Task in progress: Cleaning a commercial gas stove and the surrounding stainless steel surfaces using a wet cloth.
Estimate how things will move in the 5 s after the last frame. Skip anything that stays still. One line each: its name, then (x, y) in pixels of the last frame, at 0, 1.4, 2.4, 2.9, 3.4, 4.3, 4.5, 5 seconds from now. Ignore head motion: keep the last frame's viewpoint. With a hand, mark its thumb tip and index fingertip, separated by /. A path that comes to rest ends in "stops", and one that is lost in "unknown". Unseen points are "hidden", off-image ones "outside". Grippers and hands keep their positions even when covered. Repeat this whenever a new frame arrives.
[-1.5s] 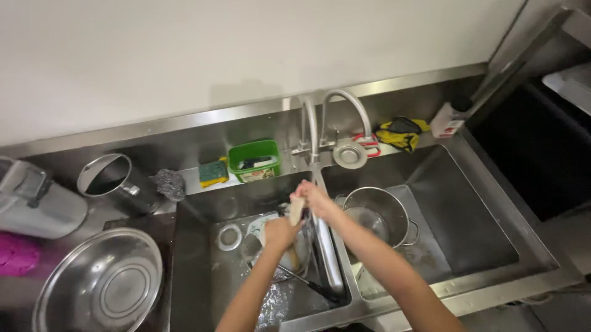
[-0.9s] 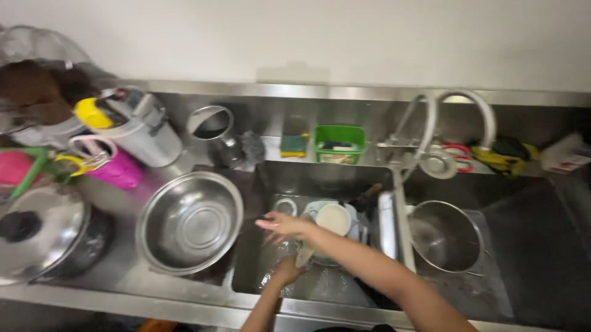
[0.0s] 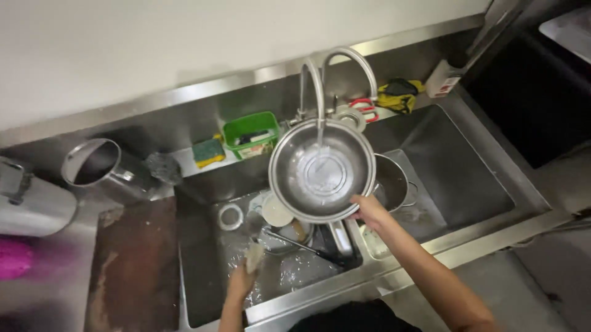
beige cleaning cloth: (253, 257) (221, 264) (213, 268) (227, 264) (228, 266) (270, 244) (301, 227) (346, 176)
large stainless steel bowl: (322, 171) (293, 179) (312, 190) (329, 169) (341, 159) stops
left hand: (257, 270)/(245, 254) (233, 263)/(220, 257) (223, 264)/(210, 264) (238, 263)/(222, 257) (239, 262)/(223, 259) (269, 239)/(267, 231) (295, 221)/(291, 215) (337, 162)/(332, 159)
right hand: (350, 198)/(345, 199) (320, 207)/(316, 208) (342, 214)/(338, 220) (353, 187)/(344, 195) (363, 175)/(348, 187) (368, 176)/(374, 171) (365, 177)/(368, 172) (361, 184)/(364, 175)

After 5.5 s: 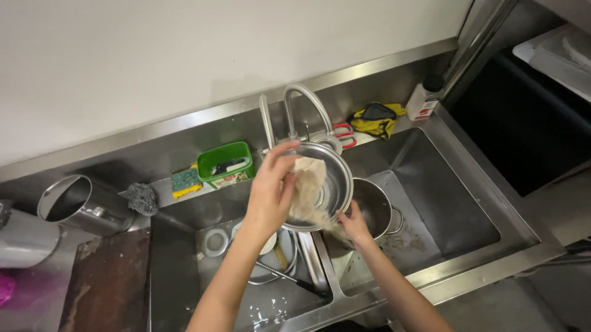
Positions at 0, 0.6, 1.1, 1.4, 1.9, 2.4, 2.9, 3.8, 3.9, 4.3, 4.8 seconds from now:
beige cleaning cloth: (307, 192) (304, 209) (299, 210) (300, 208) (305, 210) (304, 213) stops
large stainless steel bowl: (312, 186) (303, 186) (303, 187) (306, 186) (302, 190) (303, 193) stops
left hand: (294, 173)/(299, 160) (270, 206)/(254, 188) (269, 207)/(253, 190) (271, 204)/(257, 186) (267, 208)/(255, 189) (265, 208)/(257, 189) (269, 204)/(255, 190) (269, 206)/(255, 194) stops
right hand: (337, 211)/(341, 200) (333, 225)/(337, 225) (293, 188)/(292, 178) (270, 178)/(271, 181) (332, 167)/(336, 145) (338, 176)/(337, 162) stops

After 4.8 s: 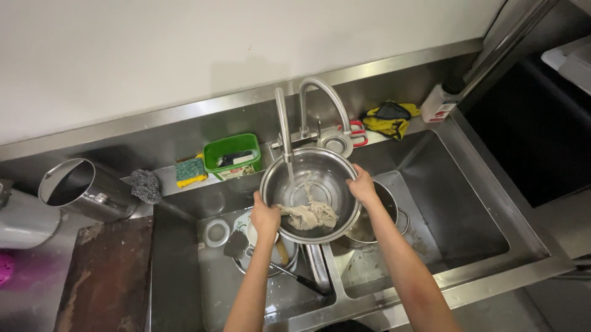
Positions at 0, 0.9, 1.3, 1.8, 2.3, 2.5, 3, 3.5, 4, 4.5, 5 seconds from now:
beige cleaning cloth: (311, 216) (312, 217) (311, 216) (311, 216) (301, 194) (300, 203) (313, 201) (310, 201) (308, 215) (312, 204) (312, 204)
right hand: (347, 180)/(347, 167) (345, 179)/(346, 168) (346, 178)/(346, 169) (327, 207)/(323, 199) (319, 211)/(312, 191) (313, 227)/(312, 212) (328, 217)/(326, 207) (312, 229)/(313, 227) (314, 203)/(312, 200) (337, 190)/(330, 178) (351, 182)/(353, 167)

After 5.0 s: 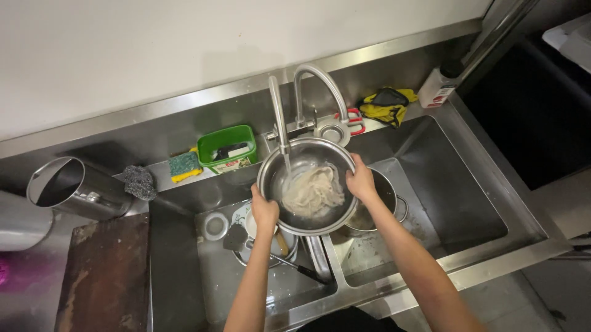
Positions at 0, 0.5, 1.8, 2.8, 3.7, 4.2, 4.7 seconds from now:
large stainless steel bowl: (307, 186) (308, 186) (307, 188) (311, 190) (313, 194) (318, 197) (317, 201)
left hand: (267, 202)/(258, 182) (268, 202)/(259, 182) (268, 202)/(262, 180) (270, 206)/(262, 182) (272, 206)/(263, 183) (272, 209)/(265, 188) (272, 215)/(264, 193)
right hand: (349, 171)/(350, 155) (349, 171)/(349, 156) (348, 173)/(352, 158) (306, 165)/(305, 163) (279, 149)/(282, 150) (265, 123)/(271, 139) (335, 164)/(341, 140)

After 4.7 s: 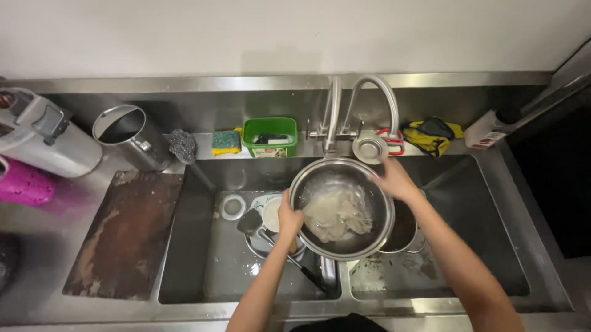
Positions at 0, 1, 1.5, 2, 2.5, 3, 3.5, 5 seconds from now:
beige cleaning cloth: (336, 215) (336, 215) (336, 215) (336, 215) (120, 247) (122, 252) (17, 235) (94, 218)
large stainless steel bowl: (341, 208) (263, 247) (143, 288) (117, 256) (71, 257) stops
left hand: (294, 210)/(293, 187) (211, 269)/(194, 251) (94, 324)/(64, 316) (82, 296)/(52, 288) (77, 288)/(48, 270) (128, 258)/(130, 256) outside (80, 225)/(81, 216)
right hand: (368, 178)/(379, 157) (317, 227)/(317, 223) (216, 239)/(212, 234) (181, 217)/(179, 211) (118, 228)/(117, 218) (134, 266)/(123, 250) (93, 240)/(90, 234) (104, 192)/(97, 207)

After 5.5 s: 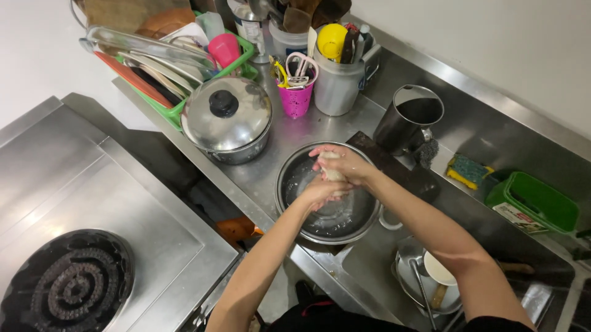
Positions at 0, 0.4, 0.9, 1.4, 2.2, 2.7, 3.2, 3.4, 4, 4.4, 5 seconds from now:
beige cleaning cloth: (331, 168) (331, 172) (332, 178) (214, 196) outside outside outside outside outside outside outside
left hand: (349, 184)/(348, 178) (345, 180)/(343, 177) (348, 187)/(337, 176) (214, 208)/(205, 196) outside outside outside outside outside outside outside
right hand: (319, 161)/(313, 156) (321, 148)/(325, 158) (321, 156)/(327, 162) (215, 183)/(211, 179) outside outside outside outside outside outside outside

